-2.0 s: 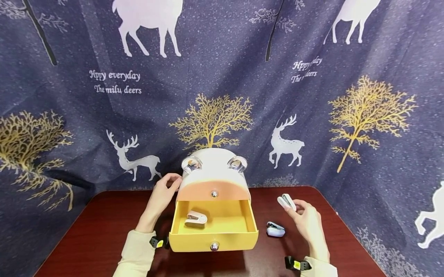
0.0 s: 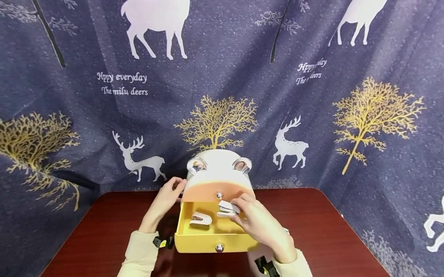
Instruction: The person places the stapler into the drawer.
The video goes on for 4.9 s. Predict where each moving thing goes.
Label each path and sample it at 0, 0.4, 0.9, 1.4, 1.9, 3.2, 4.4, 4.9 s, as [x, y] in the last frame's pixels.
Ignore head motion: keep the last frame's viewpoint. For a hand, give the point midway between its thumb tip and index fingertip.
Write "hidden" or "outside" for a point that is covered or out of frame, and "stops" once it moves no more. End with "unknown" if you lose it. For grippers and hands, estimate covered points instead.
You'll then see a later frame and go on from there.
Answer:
white mini stapler: [228, 209] [225, 214] [224, 218] [222, 222] stops
light blue mini stapler: [281, 232] [281, 232] [281, 232] [281, 232] [281, 232] [281, 232] [280, 231] [282, 222]
right hand: [229, 215] [229, 218] [230, 221] [228, 226] [229, 221] [286, 226] [281, 237] [281, 227]

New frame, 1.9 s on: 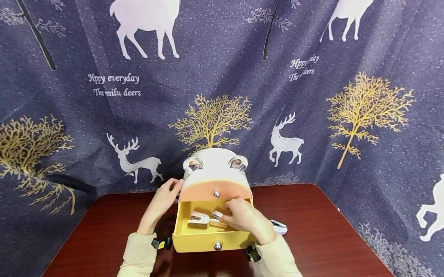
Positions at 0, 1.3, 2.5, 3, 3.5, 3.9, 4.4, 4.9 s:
light blue mini stapler: [279, 228] [279, 228] [277, 227] [278, 219] [277, 206] [272, 203] [259, 205] [244, 211]
right hand: [226, 219] [283, 222] [279, 233] [278, 223] [277, 211] [273, 207] [260, 210] [245, 216]

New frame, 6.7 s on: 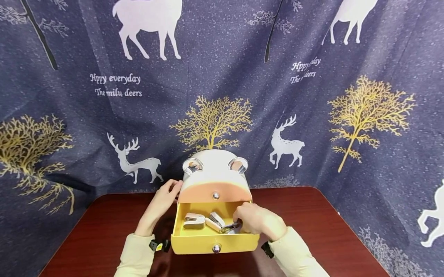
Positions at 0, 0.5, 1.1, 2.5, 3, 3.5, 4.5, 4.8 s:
yellow drawer with silver knob: [216, 235] [216, 235] [216, 235] [216, 235] [216, 230] [215, 221] [215, 210] [215, 208]
right hand: [242, 229] [226, 220] [234, 222] [214, 253] [214, 247] [213, 237] [213, 222] [213, 220]

